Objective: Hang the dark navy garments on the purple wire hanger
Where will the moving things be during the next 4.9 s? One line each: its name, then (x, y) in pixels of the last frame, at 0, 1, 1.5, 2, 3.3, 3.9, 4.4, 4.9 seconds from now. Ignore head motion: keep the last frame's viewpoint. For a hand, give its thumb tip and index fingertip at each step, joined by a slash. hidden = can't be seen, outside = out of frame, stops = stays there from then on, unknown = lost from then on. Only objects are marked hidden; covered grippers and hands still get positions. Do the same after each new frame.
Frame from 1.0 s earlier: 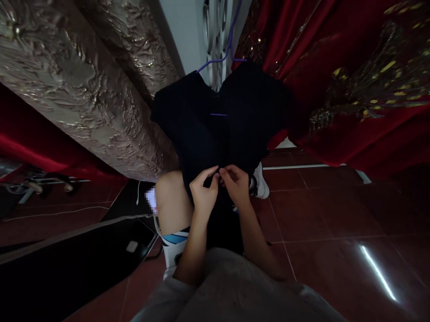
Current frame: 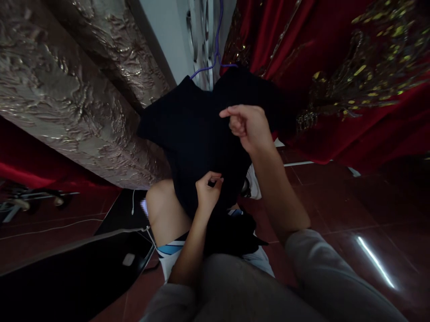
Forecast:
dark navy garment: (208, 143) (213, 149) (215, 153) (212, 167) (213, 176) (209, 168) (234, 149) (227, 138)
purple wire hanger: (216, 64) (216, 64) (216, 64) (216, 64) (216, 64) (217, 64) (210, 54) (214, 58)
left hand: (221, 178)/(222, 177) (216, 108)/(215, 101) (220, 97)/(217, 97) (170, 136)/(172, 138) (183, 164)/(183, 166) (169, 100)/(177, 88) (169, 81)/(165, 79) (178, 71)/(177, 85)
right hand: (226, 109)/(223, 116) (217, 114)/(217, 119) (219, 116)/(223, 125) (210, 150)/(213, 156) (226, 115)/(228, 124) (242, 135)/(248, 110) (307, 74)/(302, 94) unknown

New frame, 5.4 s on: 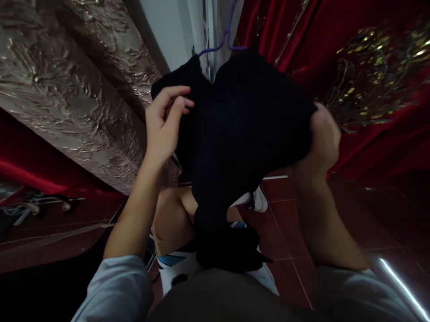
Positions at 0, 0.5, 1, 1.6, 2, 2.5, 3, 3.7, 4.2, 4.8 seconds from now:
dark navy garment: (228, 143) (203, 197) (204, 169) (216, 156) (211, 158) (214, 157) (206, 159) (213, 175) (212, 179) (212, 216)
purple wire hanger: (226, 46) (190, 170) (177, 104) (191, 94) (201, 87) stops
left hand: (184, 97)/(193, 90) (175, 189)/(190, 187) (156, 146)/(150, 130) (205, 173)/(204, 161) (210, 193)/(207, 178) (217, 197)/(206, 178) (219, 196)/(220, 193) (219, 124)/(218, 124) (168, 149)/(168, 151) (216, 164)/(220, 160)
right hand: (306, 117)/(293, 114) (237, 163)/(238, 139) (266, 92)/(264, 109) unknown

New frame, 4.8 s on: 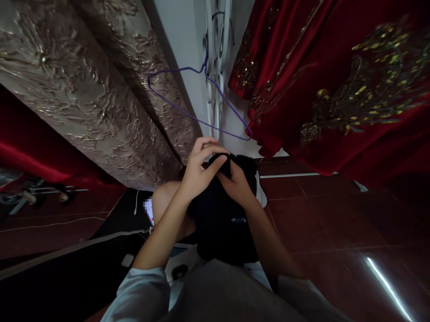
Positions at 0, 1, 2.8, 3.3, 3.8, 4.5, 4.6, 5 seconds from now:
dark navy garment: (218, 207) (216, 174) (222, 166) (203, 215) (214, 150) (215, 156) stops
purple wire hanger: (204, 73) (204, 73) (159, 94) (212, 146) (236, 58) (228, 78) stops
left hand: (225, 157)/(228, 153) (160, 149)/(162, 151) (184, 94)/(180, 102) (238, 151)/(242, 126) unknown
right hand: (215, 171)/(214, 165) (235, 122)/(247, 132) (275, 105)/(238, 124) unknown

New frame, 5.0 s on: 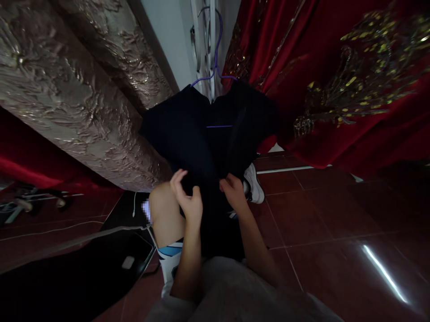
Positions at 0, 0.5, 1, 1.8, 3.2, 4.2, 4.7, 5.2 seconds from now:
dark navy garment: (212, 152) (212, 151) (211, 150) (211, 148) (218, 169) (214, 176) (213, 177) (230, 153)
left hand: (196, 186)/(188, 173) (216, 182)/(215, 178) (212, 182)/(211, 176) (217, 185)/(217, 175) unknown
right hand: (219, 180)/(221, 185) (218, 179)/(222, 187) (214, 181)/(215, 183) (221, 173)/(222, 178) (227, 163)/(226, 168) (219, 120)/(218, 122) (237, 129)/(242, 134) (298, 98)/(295, 106)

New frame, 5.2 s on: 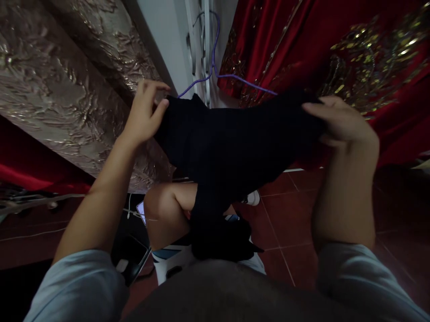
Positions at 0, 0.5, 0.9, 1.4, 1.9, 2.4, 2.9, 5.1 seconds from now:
dark navy garment: (225, 157) (223, 147) (234, 141) (198, 188) (204, 167) (216, 162) (214, 161) (209, 179)
purple wire hanger: (214, 75) (214, 79) (217, 60) (179, 132) (168, 82) (197, 73) (190, 78) (190, 78)
left hand: (175, 104)/(170, 96) (177, 103)/(177, 108) (177, 92)/(174, 87) (189, 161)/(191, 147) (153, 127)/(149, 107) (196, 162)/(192, 158) (205, 154)/(202, 156) (156, 134)/(156, 142)

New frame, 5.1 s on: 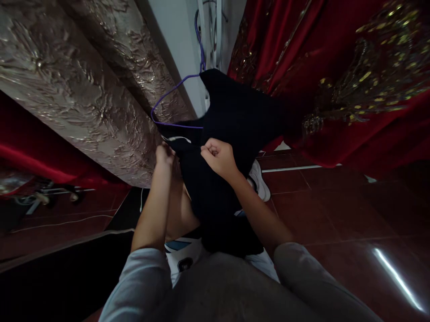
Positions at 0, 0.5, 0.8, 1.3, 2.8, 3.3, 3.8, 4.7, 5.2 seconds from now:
dark navy garment: (218, 174) (218, 201) (221, 191) (215, 171) (236, 124) (211, 196) (210, 151) (216, 155) (216, 152)
purple wire hanger: (202, 72) (202, 72) (202, 72) (202, 72) (200, 56) (193, 147) (246, 59) (222, 72) (223, 74)
left hand: (166, 131)/(166, 139) (224, 142)/(223, 143) (207, 172)/(202, 178) (158, 151)/(160, 155) (175, 93)/(167, 109) (216, 126)/(216, 127) (154, 138)/(179, 136) (187, 165)/(184, 161) (195, 182)/(185, 173)
right hand: (203, 148)/(209, 156) (206, 162)/(206, 158) (215, 153)/(225, 158) (231, 124)/(237, 131) (358, 38)/(298, 39) (218, 151)/(219, 116) (253, 125)/(278, 90) (247, 135)/(264, 95) (223, 175)/(224, 184)

